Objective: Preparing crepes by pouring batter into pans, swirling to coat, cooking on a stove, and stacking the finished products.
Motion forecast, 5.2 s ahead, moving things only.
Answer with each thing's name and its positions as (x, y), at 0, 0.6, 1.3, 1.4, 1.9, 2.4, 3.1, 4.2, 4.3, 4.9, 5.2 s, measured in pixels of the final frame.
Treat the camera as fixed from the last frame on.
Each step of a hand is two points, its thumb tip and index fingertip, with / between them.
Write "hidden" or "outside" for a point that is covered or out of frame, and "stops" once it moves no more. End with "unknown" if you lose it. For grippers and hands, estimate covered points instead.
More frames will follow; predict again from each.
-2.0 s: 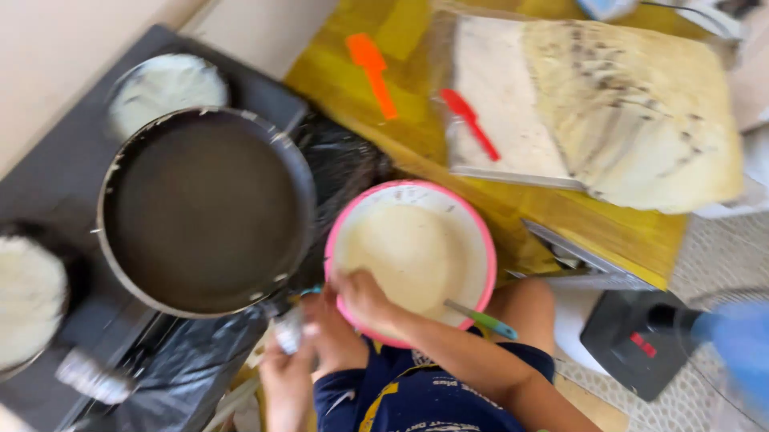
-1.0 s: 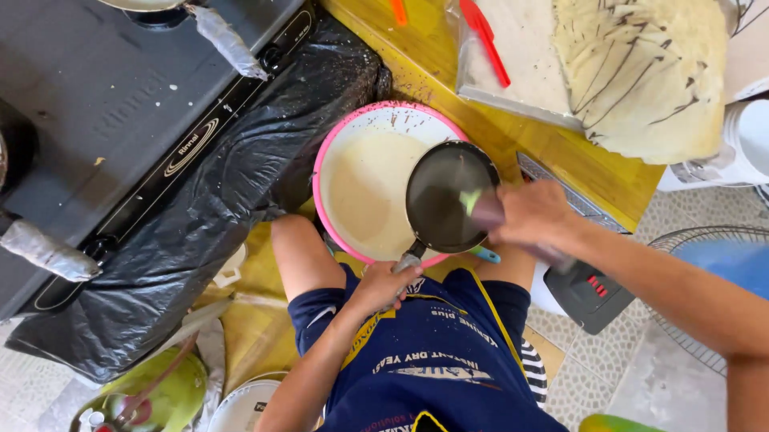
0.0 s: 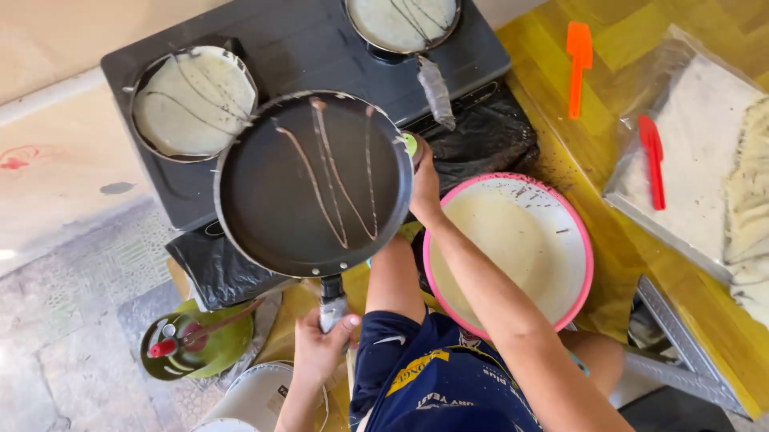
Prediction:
small black frying pan with wrapped handle: (314, 184) (511, 253) (531, 232) (522, 220) (509, 200) (585, 271) (616, 276) (582, 260) (557, 251) (531, 246) (512, 237)
ladle with green handle: (560, 326) (562, 307) (584, 269) (592, 259) (603, 247) (622, 275) (654, 285) (657, 281) (622, 293) (529, 325) (533, 330)
left hand: (359, 314)/(351, 328) (446, 304)/(421, 310) (465, 266)/(449, 284) (462, 258)/(448, 279) (469, 283)/(471, 296) (520, 284)/(500, 305) (516, 335)/(504, 341) (483, 314)/(468, 314) (463, 302)/(443, 295) (452, 294)/(434, 284) (428, 275)/(417, 273)
right hand: (395, 169)/(418, 140) (586, 332)/(584, 331) (621, 329)/(620, 303) (631, 321)/(627, 294) (648, 318)/(645, 292) (642, 344)/(654, 318) (684, 368)/(697, 343) (677, 357)/(698, 335) (643, 354)/(655, 333) (547, 348)/(552, 334) (398, 269)/(395, 252)

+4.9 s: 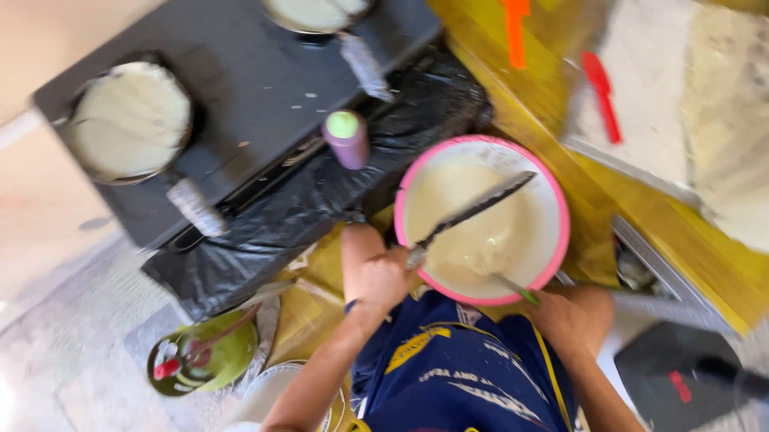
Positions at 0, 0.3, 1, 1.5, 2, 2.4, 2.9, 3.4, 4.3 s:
small black frying pan with wrapped handle: (481, 204) (476, 198) (127, 118) (155, 121) stops
small black frying pan with wrapped handle: (130, 122) (130, 122) (261, 31) (737, 206) outside outside (715, 62) outside outside
ladle with green handle: (507, 283) (513, 286) (528, 293) stops
crepe with chocolate stripes: (130, 122) (130, 122) (270, 31) (721, 206) (747, 187) (765, 173) (765, 173) outside outside
left hand: (423, 265)/(405, 259) (398, 251)/(389, 251) (182, 183)/(204, 197) unknown
right hand: (526, 302)/(531, 288) (359, 250)/(355, 234) (390, 170)/(353, 162) (656, 317)/(655, 309) (715, 294)/outside (738, 228)/outside (750, 212)/(737, 220) outside outside

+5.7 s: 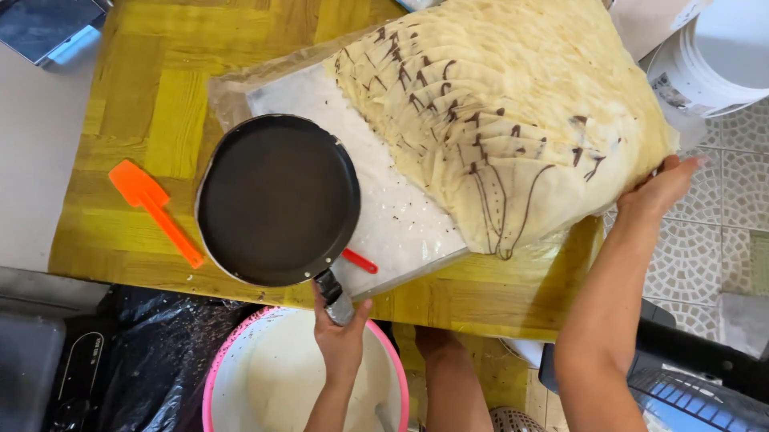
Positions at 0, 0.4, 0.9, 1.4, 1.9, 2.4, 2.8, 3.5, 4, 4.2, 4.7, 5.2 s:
small black frying pan with wrapped handle: (279, 199) (249, 209) outside outside outside outside outside outside outside outside outside outside
ladle with green handle: (384, 418) (384, 418) (384, 418) (384, 418) (384, 418) (384, 418) hidden hidden (388, 430) (381, 416) outside outside
red spatula: (356, 259) (356, 259) (323, 189) (245, 219) stops
plastic-covered tray of stacked crepes: (463, 138) (430, 132) stops
left hand: (368, 302)/(316, 280) (352, 316)/(332, 309) outside outside outside outside outside outside outside outside outside outside
right hand: (700, 162)/(664, 136) (683, 194)/(701, 185) (364, 232)/(362, 211) (243, 413)/(256, 371) outside outside outside outside (409, 413)/(408, 387) (417, 393)/(419, 391) outside outside

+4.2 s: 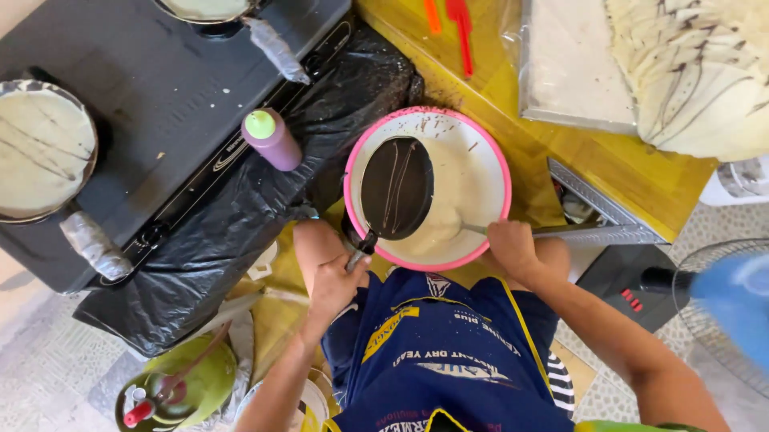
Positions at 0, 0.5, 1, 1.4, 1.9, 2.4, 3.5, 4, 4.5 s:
small black frying pan with wrapped handle: (396, 188) (409, 160) (389, 141) (402, 134) (457, 170) (486, 166) (442, 179) (407, 154) outside
small black frying pan with wrapped handle: (207, 6) (207, 6) (207, 6) (207, 6) (207, 6) (207, 6) (207, 6) (207, 6) outside
ladle with green handle: (476, 228) (507, 202) (482, 144) (484, 141) (508, 166) (548, 154) (477, 237) (491, 245) (491, 245)
crepe with chocolate stripes: (207, 6) (207, 6) (207, 6) (207, 6) (207, 6) (207, 6) (207, 6) (207, 6) outside
left hand: (369, 258)/(352, 274) (373, 224)/(352, 235) (368, 205)/(368, 226) (397, 229)/(404, 240) (424, 204)/(419, 226) (436, 246)/(427, 255) (373, 238)/(370, 235) (396, 233)/(386, 249) (303, 50)/(314, 71)
right hand: (499, 235)/(499, 237) (553, 229)/(557, 212) (540, 189)/(532, 169) (550, 185)/(537, 164) (551, 207)/(554, 185) (579, 210)/(588, 189) (499, 246)/(500, 252) (367, 98)/(367, 85) outside

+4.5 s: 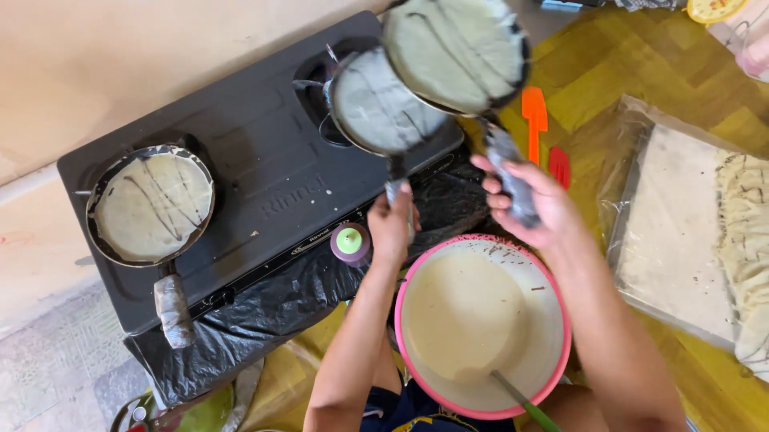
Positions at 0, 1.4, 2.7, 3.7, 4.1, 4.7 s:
small black frying pan with wrapped handle: (390, 101) (350, 111) stops
small black frying pan with wrapped handle: (454, 50) outside (230, 287) (490, 335) (247, 274) (426, 307)
chocolate squeeze bottle with green cap: (352, 246) (352, 246) (349, 243) (569, 419) (399, 262) (363, 244)
crepe with chocolate stripes: (454, 50) (758, 205) hidden (751, 200) stops
left hand: (405, 188)/(408, 206) (401, 326)/(426, 342) (271, 404)/outside (440, 416)/(430, 427) (310, 407)/(307, 429) (381, 386)/(365, 401)
right hand: (503, 171)/(477, 164) outside (331, 262)/(369, 219) (549, 426)/(567, 374) (382, 276)/(415, 236) (542, 410)/(543, 406)

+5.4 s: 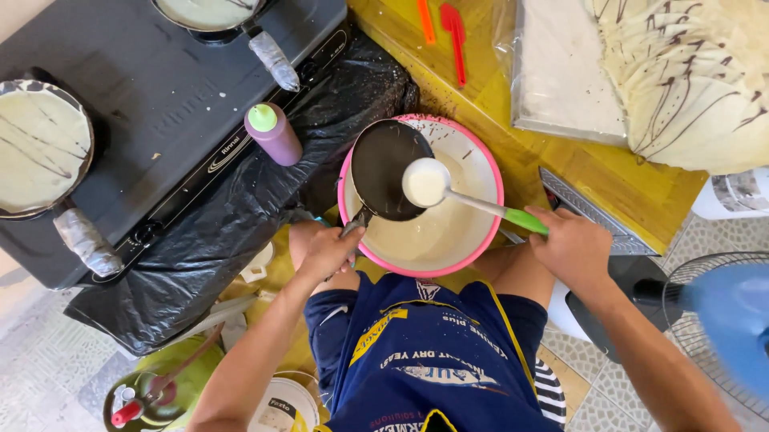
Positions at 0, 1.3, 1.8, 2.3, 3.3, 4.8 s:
small black frying pan with wrapped handle: (31, 148) (31, 148) (31, 148) (31, 148) (31, 148) (601, 24)
small black frying pan with wrapped handle: (392, 170) (437, 169) (464, 169) (445, 168) (404, 172) (67, 136)
ladle with green handle: (476, 203) (485, 167) (527, 173) (524, 176) (445, 254) (485, 251)
left hand: (362, 231)/(350, 249) (405, 207)/(401, 230) (414, 251)/(408, 264) (399, 248)/(387, 260) (378, 240)/(362, 247) unknown
right hand: (533, 233)/(528, 214) (529, 220)/(530, 190) (563, 234)/(568, 204) (558, 228)/(565, 203) (438, 250)/(443, 239) (586, 129)/(586, 121)

